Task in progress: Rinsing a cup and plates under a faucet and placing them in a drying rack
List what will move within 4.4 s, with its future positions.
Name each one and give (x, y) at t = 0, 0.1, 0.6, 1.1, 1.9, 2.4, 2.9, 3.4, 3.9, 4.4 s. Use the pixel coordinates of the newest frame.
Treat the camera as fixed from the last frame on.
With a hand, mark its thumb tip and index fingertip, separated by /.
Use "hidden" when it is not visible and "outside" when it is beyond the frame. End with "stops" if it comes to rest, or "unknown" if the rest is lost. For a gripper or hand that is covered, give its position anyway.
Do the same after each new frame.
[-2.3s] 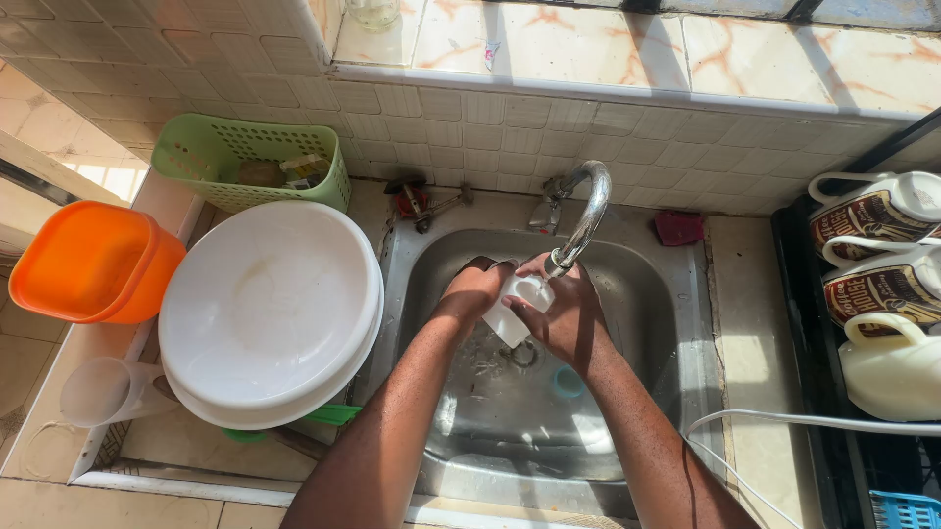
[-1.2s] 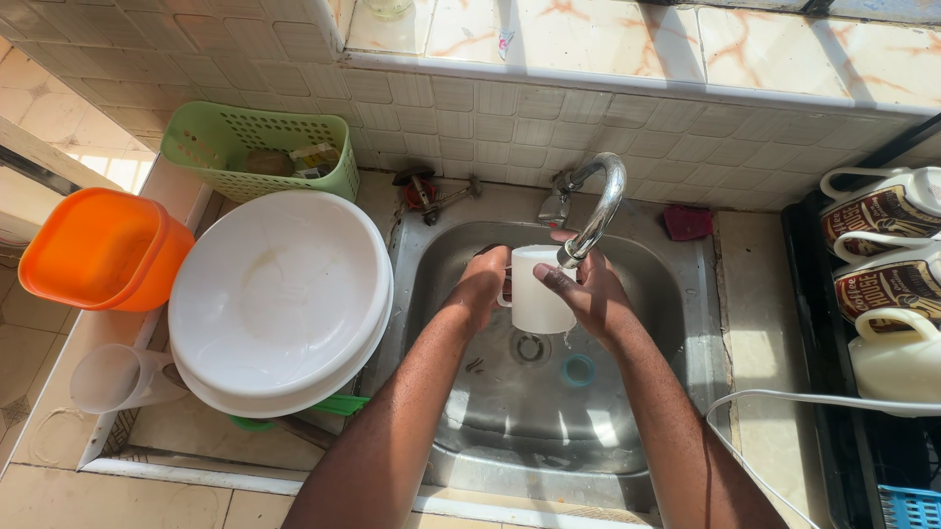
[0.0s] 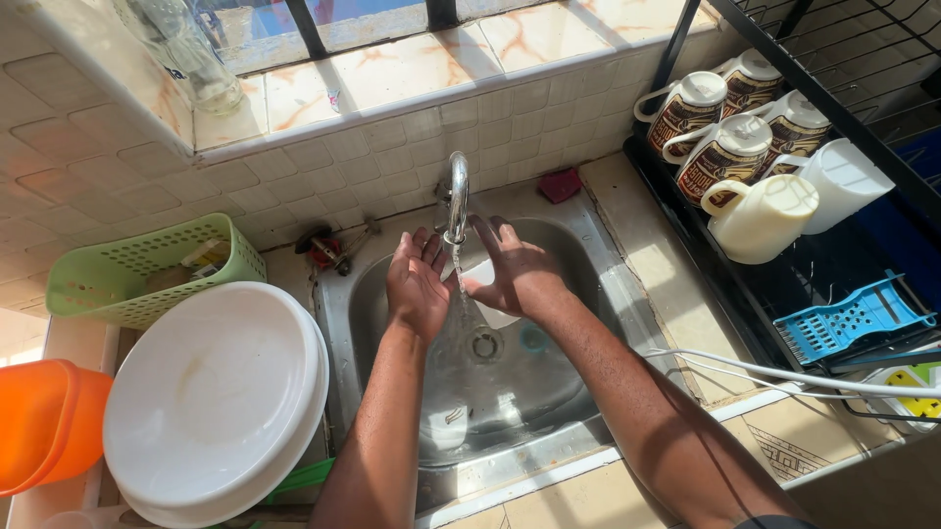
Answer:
white mug with handle: (490, 294) (473, 280) (462, 307) (465, 306) (486, 318) (500, 281) (763, 268) (864, 264) (857, 249) (852, 248)
left hand: (405, 232)/(426, 224) (400, 234)/(423, 225) (407, 234)/(414, 229) (426, 239)/(418, 224) (422, 231)/(429, 221) (426, 233)/(432, 224) (428, 240)/(429, 230) stops
right hand: (465, 287)/(474, 223) (459, 292)/(463, 226) (429, 290)/(455, 257) (434, 286)/(462, 266) (462, 303)/(476, 262) (496, 262)/(513, 231) (756, 251)/(856, 233) (825, 290)/(917, 230) (822, 282)/(884, 215) (832, 287)/(900, 214)

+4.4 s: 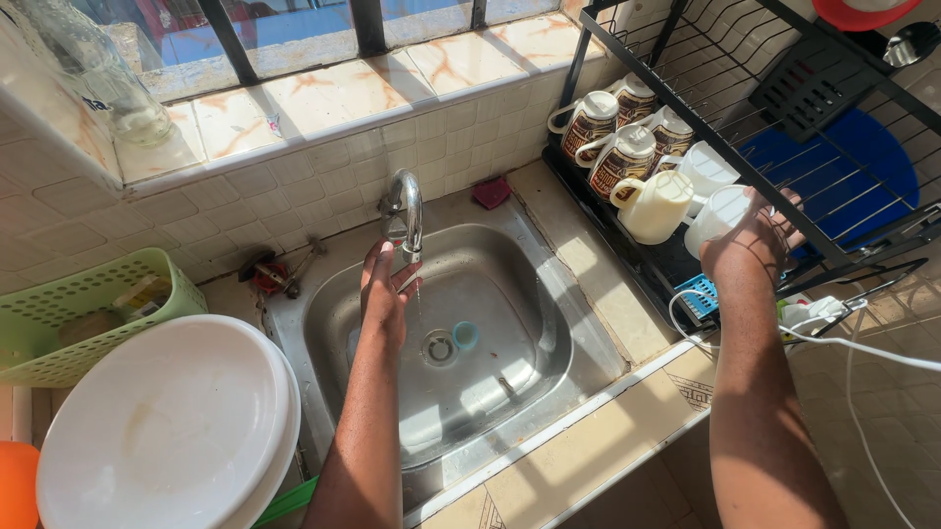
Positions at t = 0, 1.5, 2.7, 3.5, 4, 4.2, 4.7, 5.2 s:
translucent plastic cup: outside outside outside outside (179, 494) (383, 389) (421, 289) (419, 279)
left hand: (386, 249)/(387, 240) (392, 254)/(389, 244) (422, 270)/(395, 246) outside (223, 508)/(104, 468) (396, 406)/(336, 347) (403, 257)/(381, 259) (373, 252)/(374, 239)
right hand: (710, 252)/(745, 192) (698, 244)/(731, 206) (438, 251)/(419, 255) (421, 277)/(413, 276) (418, 258)/(415, 260) (413, 252)/(409, 265) (410, 251)/(406, 279) (418, 235)/(403, 277)

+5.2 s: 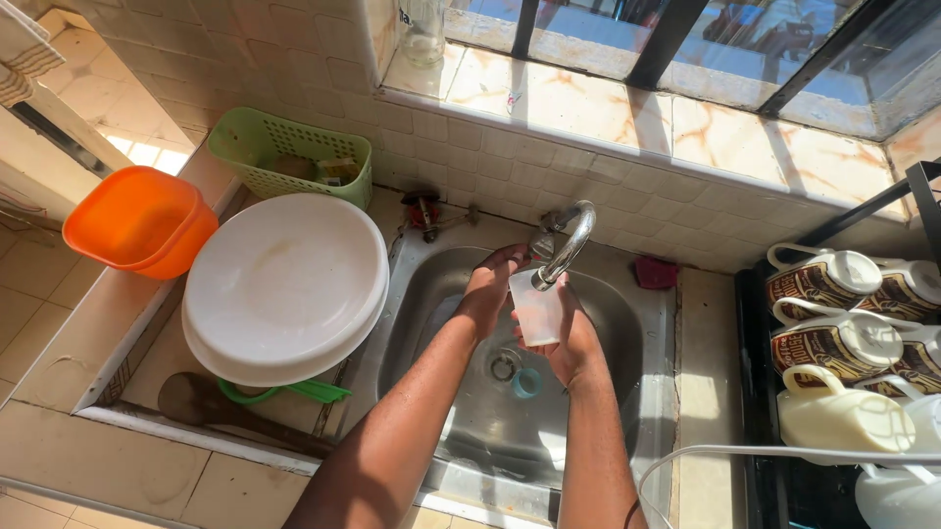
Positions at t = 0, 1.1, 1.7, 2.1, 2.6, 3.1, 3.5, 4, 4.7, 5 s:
translucent plastic cup: (537, 307) (546, 311) (526, 311) (526, 312) (508, 302) (517, 305) (522, 297) (522, 299) (520, 303) (524, 294)
left hand: (517, 259)/(525, 247) (523, 241)/(544, 239) (552, 277)/(534, 276) (542, 283)/(536, 270) (525, 273)/(518, 261) (530, 290)/(547, 260) (539, 294)/(541, 268) (544, 289)/(533, 264) (536, 285)/(526, 272) (544, 297)/(539, 261)
right hand: (564, 273)/(525, 297) (575, 273)/(528, 297) (549, 286)/(525, 294) (552, 294)/(515, 304) (493, 294)/(508, 302) (509, 329)/(500, 324) (493, 316)/(489, 324) (490, 323)/(509, 312) (497, 331)/(501, 313) (486, 329)/(501, 308)

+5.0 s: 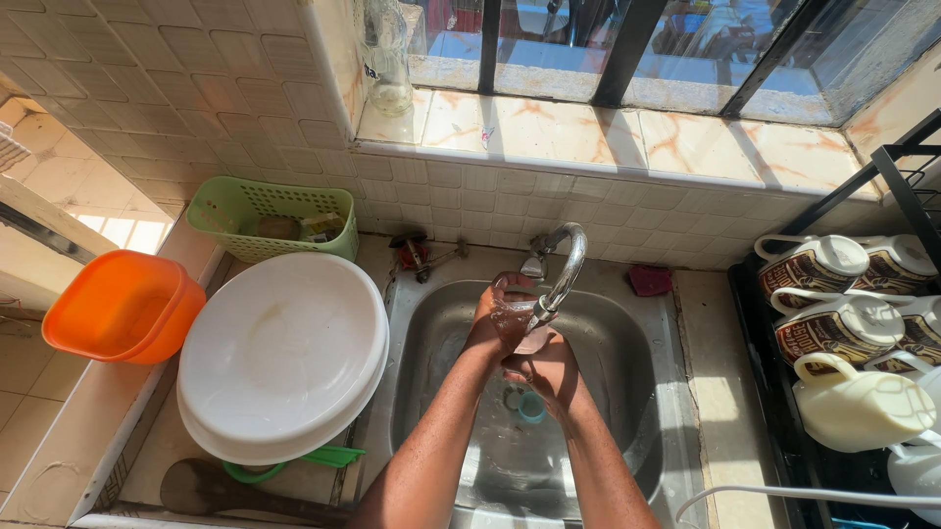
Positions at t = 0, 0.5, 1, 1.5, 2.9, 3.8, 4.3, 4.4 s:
translucent plastic cup: (523, 320) (515, 327) (532, 306) (521, 318) (522, 354) (526, 346) (522, 327) (524, 317)
left hand: (544, 321)/(533, 285) (529, 297)/(537, 288) (535, 276)/(526, 291) (492, 276)/(506, 291) (475, 263)/(503, 271) (522, 289)/(524, 295) (535, 298)/(520, 312) (517, 289)/(510, 298)
right hand: (491, 362)/(503, 337) (527, 316)/(501, 350) (523, 324)/(523, 334) (520, 308)/(527, 311) (527, 337)/(519, 344) (535, 328)/(529, 335) (530, 308)/(542, 297) (552, 305)/(565, 294)

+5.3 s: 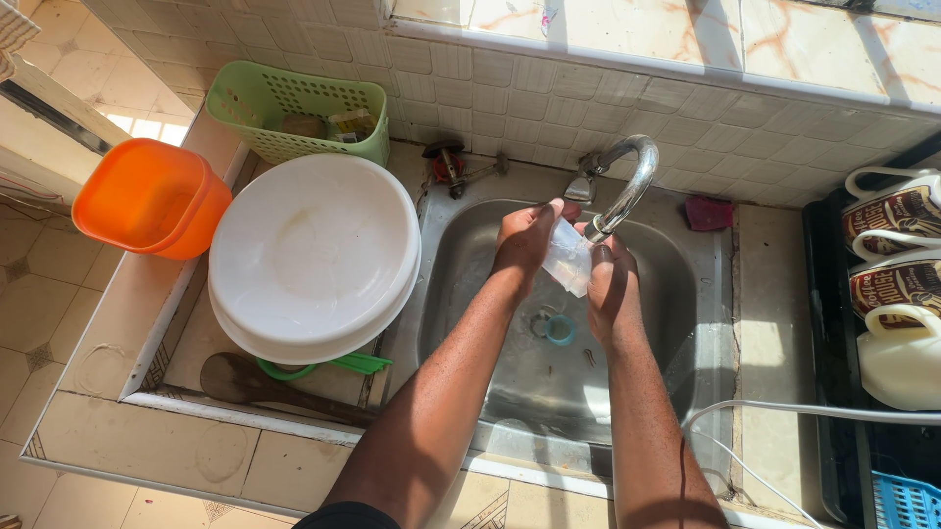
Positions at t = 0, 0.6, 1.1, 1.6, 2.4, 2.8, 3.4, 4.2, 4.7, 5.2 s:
translucent plastic cup: (568, 256) (565, 256) (539, 248) (584, 242) (892, 400) (931, 426) (897, 428) (936, 451) stops
smooth white deep plate: (313, 247) (313, 247) (313, 247) (313, 247) (313, 247) (313, 247) (313, 247) (316, 249) (321, 253) (468, 298)
left hand: (579, 200)/(588, 219) (570, 211)/(579, 203) (525, 216)/(539, 216) (564, 233)/(579, 235) (579, 248)/(596, 251) (583, 249)/(595, 253) (561, 247)/(578, 248) (551, 240)/(573, 242) (555, 233)/(576, 238) (571, 228)/(585, 231)
right hand: (588, 240)/(571, 228) (592, 245)/(563, 246) (550, 248)/(576, 230) (637, 220)/(625, 230) (940, 437)/outside outside (911, 467)/(923, 456) (363, 266)/(396, 247) (371, 270)/(393, 247) (526, 365)/(537, 363)

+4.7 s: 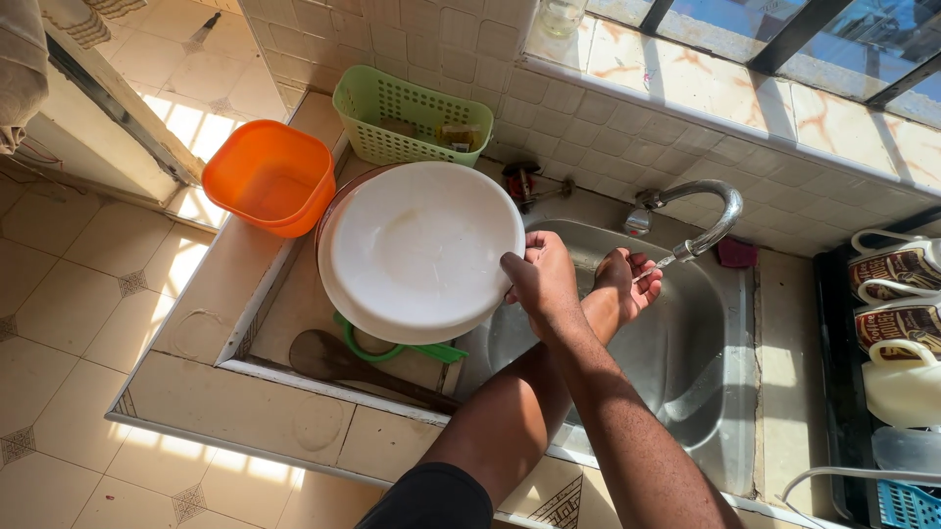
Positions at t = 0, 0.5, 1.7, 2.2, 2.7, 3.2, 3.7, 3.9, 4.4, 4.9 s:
smooth white deep plate: (426, 245) (568, 298) (701, 325) (625, 318) (658, 315) (638, 336) (649, 330) (661, 339) (619, 306) (635, 304)
left hand: (625, 253)/(644, 259) (627, 251)/(640, 255) (614, 229)/(626, 232) (614, 244)/(607, 245) (648, 218)/(643, 256) (623, 319)/(620, 302) (605, 325)/(600, 320) (613, 298)/(629, 319) (639, 326)/(614, 279) (598, 338)/(586, 304)
right hand: (507, 263)/(517, 246) (642, 355)/(648, 355) (745, 392)/(748, 384) (709, 361)/(708, 362) (754, 356)/(750, 357) (761, 357)/(755, 358) (777, 338)/(794, 318) (775, 343)/(771, 323) (679, 313)/(680, 291) (728, 329)/(734, 283)

